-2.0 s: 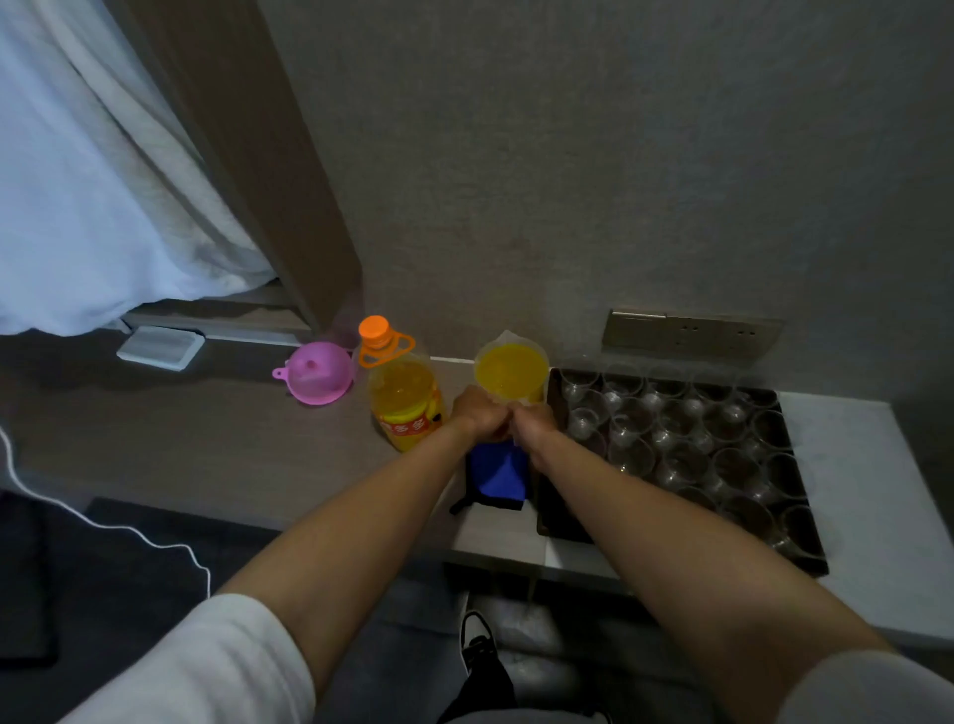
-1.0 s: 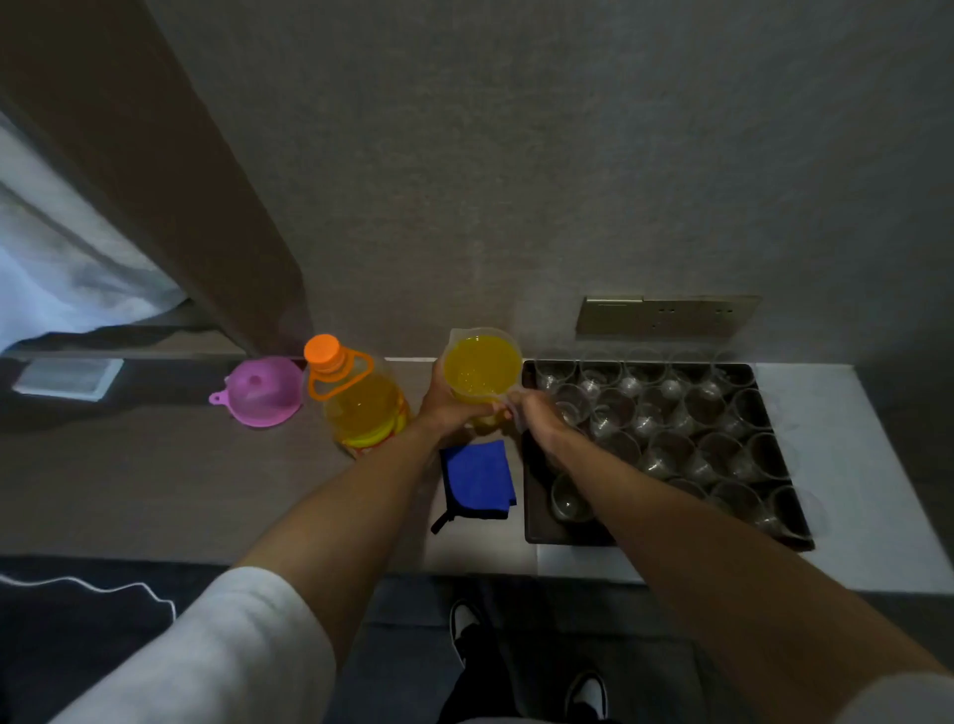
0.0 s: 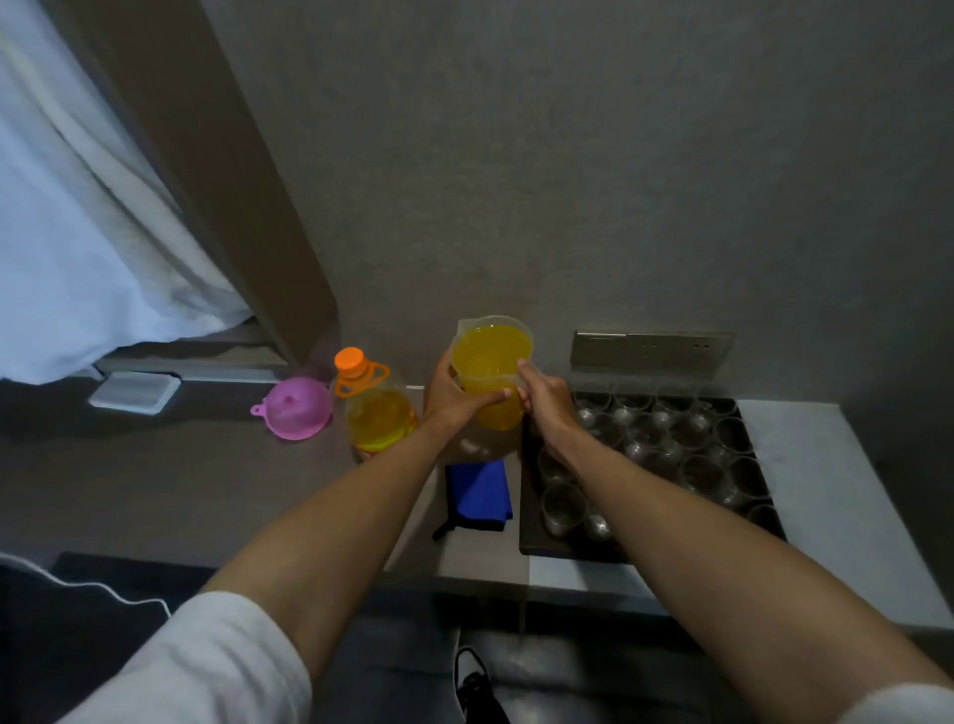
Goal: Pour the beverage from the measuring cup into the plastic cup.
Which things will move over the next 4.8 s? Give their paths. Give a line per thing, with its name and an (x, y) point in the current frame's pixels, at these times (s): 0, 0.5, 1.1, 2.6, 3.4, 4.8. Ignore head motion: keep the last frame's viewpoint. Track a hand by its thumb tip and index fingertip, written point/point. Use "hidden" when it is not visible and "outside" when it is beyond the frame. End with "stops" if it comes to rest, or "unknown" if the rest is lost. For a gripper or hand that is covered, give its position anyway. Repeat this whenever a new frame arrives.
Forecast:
clear plastic measuring jug: (492, 370) (546, 384) (596, 405) (616, 399) (640, 386) (677, 428)
small clear plastic cup: (563, 509) (563, 509) (563, 509) (568, 521) (523, 418) (577, 387)
left hand: (515, 392)/(465, 350) (574, 405)/(510, 351) (613, 450)/(551, 372) (594, 514)/(568, 498) (559, 425)/(522, 405) (611, 405)/(574, 373)
right hand: (520, 361)/(522, 392) (580, 369)/(585, 402) (640, 389)/(627, 407) (671, 389)/(657, 412) (701, 364)/(695, 386) (724, 372)/(737, 399)

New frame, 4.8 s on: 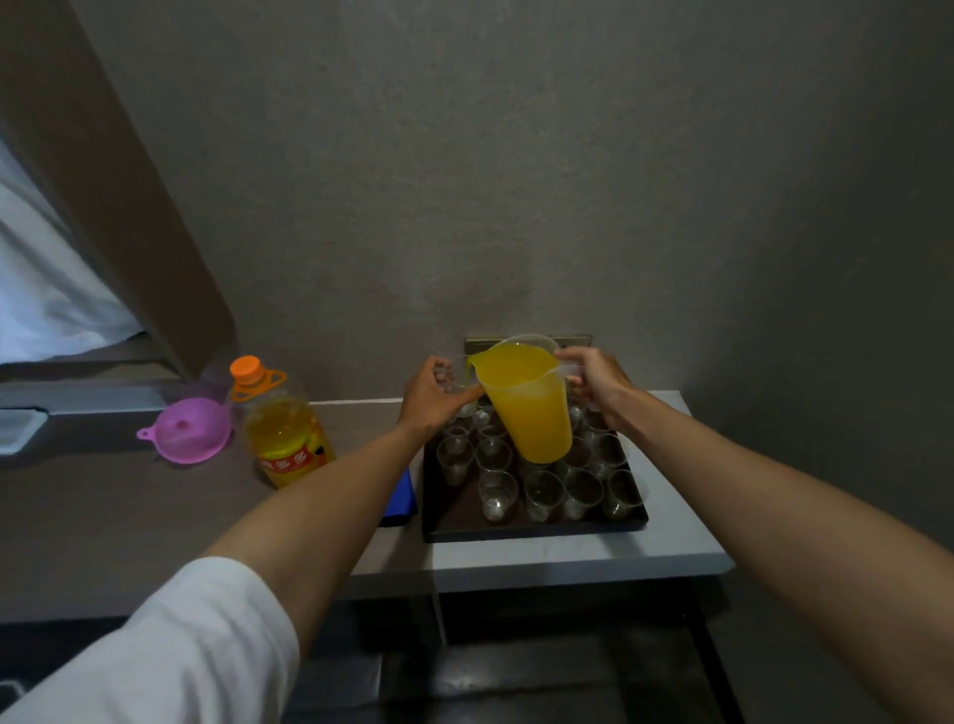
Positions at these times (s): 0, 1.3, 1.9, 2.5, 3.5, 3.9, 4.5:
clear plastic measuring jug: (528, 399) (533, 401) (533, 404) (531, 406) (529, 409) (523, 403) (504, 394)
small clear plastic cup: (459, 381) (462, 394) (463, 398) (460, 402) (463, 407) (461, 412) (448, 440)
left hand: (483, 390)/(454, 367) (480, 396)/(454, 373) (481, 401)/(454, 377) (477, 407)/(453, 383) (481, 411)/(455, 387) (481, 416)/(452, 393) (467, 450)/(435, 424)
right hand: (558, 353)/(565, 371) (556, 354)/(552, 365) (552, 355)/(551, 366) (549, 357)/(548, 368) (554, 364)/(553, 373) (559, 362)/(555, 375) (541, 360)/(538, 369)

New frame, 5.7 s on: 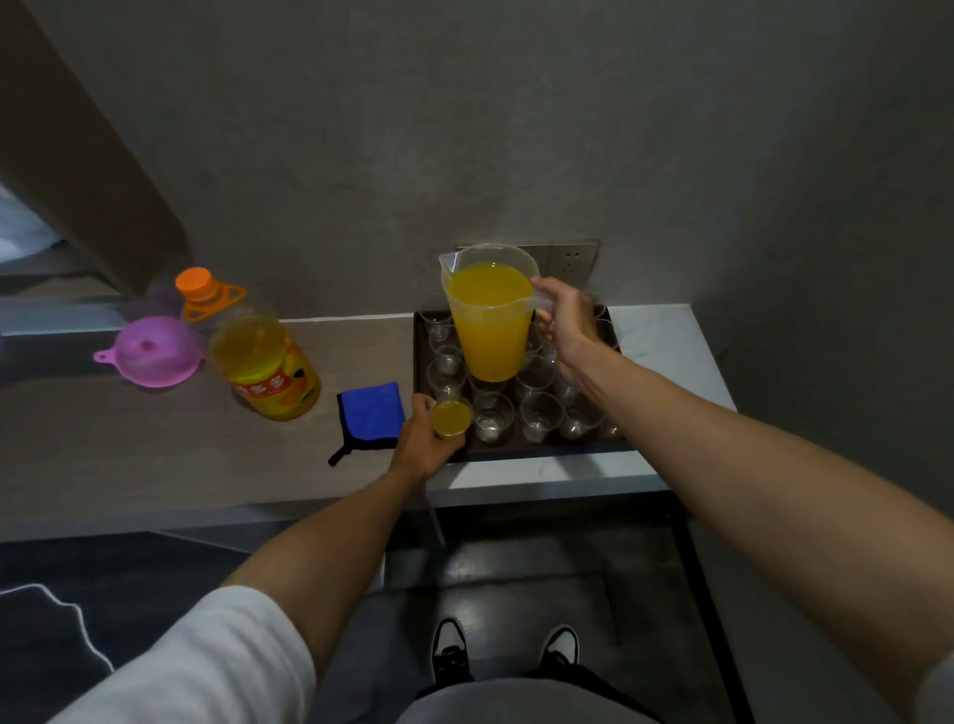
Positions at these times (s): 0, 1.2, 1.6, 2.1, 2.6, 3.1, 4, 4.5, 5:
clear plastic measuring jug: (492, 312) (495, 311) (513, 313) (539, 318) (546, 310) (558, 319) (576, 334) stops
small clear plastic cup: (492, 418) (492, 418) (492, 418) (501, 414) (489, 373) (479, 318) (491, 314) (491, 325) (489, 329)
left hand: (465, 438)/(438, 410) (478, 433)/(443, 387) (504, 437)/(476, 398) (514, 433)/(482, 387) (505, 391)/(476, 364) (494, 323)/(464, 303) (508, 327)/(479, 301) (507, 336)/(480, 309) (507, 338)/(481, 310)
right hand: (535, 282)/(529, 299) (542, 280)/(535, 300) (560, 286)/(548, 296) (584, 290)/(574, 301) (592, 279)/(585, 295) (608, 271)/(610, 292) (605, 272)/(604, 285) (598, 271)/(592, 285) (594, 269)/(592, 283)

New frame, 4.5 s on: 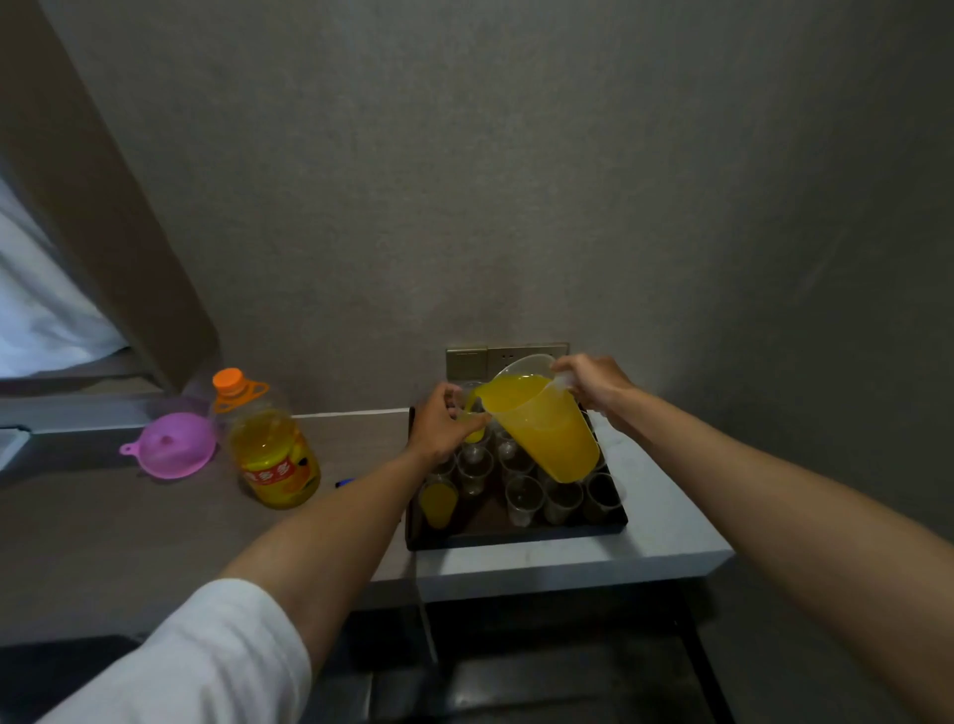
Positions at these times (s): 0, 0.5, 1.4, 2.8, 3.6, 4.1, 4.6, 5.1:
small clear plastic cup: (471, 411) (469, 414) (473, 421) (475, 432) (480, 463) (488, 476) (486, 484) (481, 489)
left hand: (486, 421)/(463, 398) (486, 423)/(464, 400) (489, 428)/(466, 402) (487, 440)/(467, 410) (493, 478)/(473, 449) (500, 497)/(478, 462) (498, 506)/(475, 471) (494, 514)/(471, 479)

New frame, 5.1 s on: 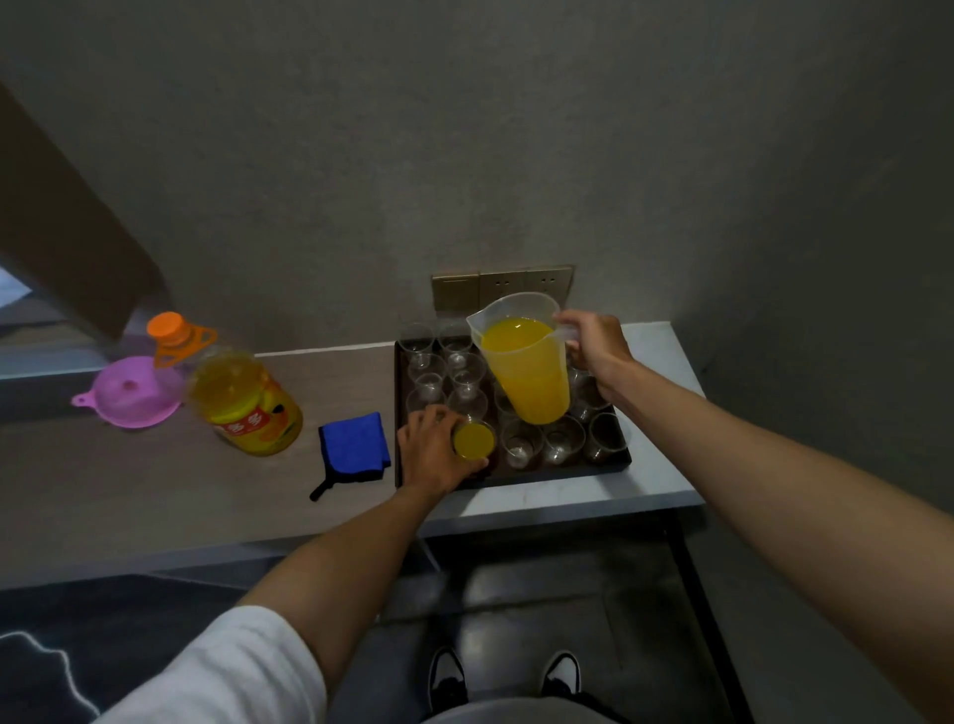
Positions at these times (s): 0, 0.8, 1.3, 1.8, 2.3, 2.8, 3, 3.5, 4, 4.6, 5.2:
clear plastic measuring jug: (525, 358) (524, 364) (523, 365) (536, 362) (561, 360) (568, 363) (572, 361) (582, 374) (590, 387) (595, 400) (596, 401)
small clear plastic cup: (474, 442) (474, 444) (472, 446) hidden hidden hidden hidden (477, 471) stops
small clear plastic cup: (520, 445) (520, 445) (520, 445) (520, 445) (525, 440) (522, 428) (515, 412) (500, 371) (495, 376) (496, 388) (494, 397)
left hand: (489, 463)/(464, 425) (489, 464)/(465, 428) (488, 470)/(460, 429) (518, 461)/(497, 424) (537, 454)/(517, 412) (536, 444)/(519, 416) (530, 424)/(512, 391) (522, 383)/(496, 351) (521, 387)/(487, 339) (522, 400)/(493, 355) (519, 408)/(489, 362)
right hand: (558, 314)/(552, 326) (559, 322)/(551, 330) (558, 323)/(551, 334) (569, 321)/(564, 331) (601, 325)/(595, 337) (608, 327)/(602, 337) (612, 323)/(608, 330) (626, 321)/(625, 336) (620, 321)/(617, 338) (604, 329)/(604, 342) (592, 329)/(598, 343)

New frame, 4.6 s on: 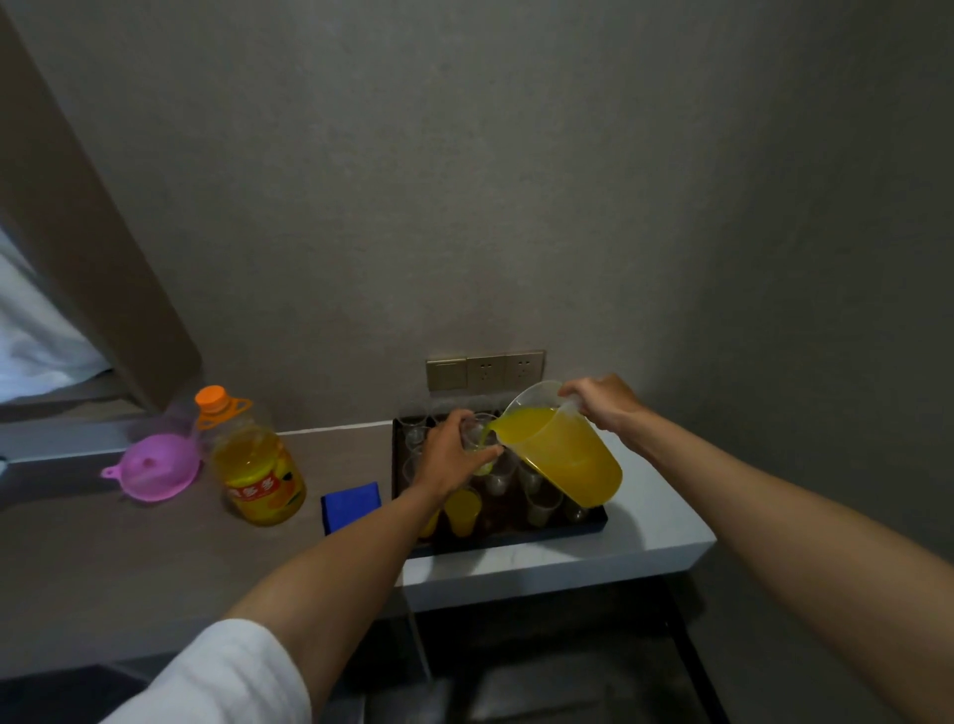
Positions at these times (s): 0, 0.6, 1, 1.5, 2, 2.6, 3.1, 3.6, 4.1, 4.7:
clear plastic measuring jug: (559, 445) (560, 445) (558, 445) (559, 447) (561, 450) (558, 450) (547, 446) (555, 434) (559, 427) (559, 423)
small clear plastic cup: (480, 443) (479, 452) (480, 455) (480, 455) (483, 458) (487, 456) (495, 461) (501, 472) (507, 485) (507, 494)
left hand: (501, 451)/(477, 416) (500, 459)/(474, 423) (501, 462)/(475, 426) (501, 463)/(477, 428) (500, 468)/(478, 429) (508, 468)/(484, 432) (511, 473)/(485, 428) (514, 489)/(500, 452) (522, 503)/(503, 470) (523, 511)/(504, 472)
right hand: (561, 387)/(563, 399) (552, 387)/(558, 399) (549, 388)/(555, 403) (549, 389)/(556, 404) (551, 393)/(559, 412) (565, 394)/(564, 410) (581, 411)/(577, 423) (592, 408)/(588, 427) (594, 403)/(593, 424) (592, 398)/(592, 420)

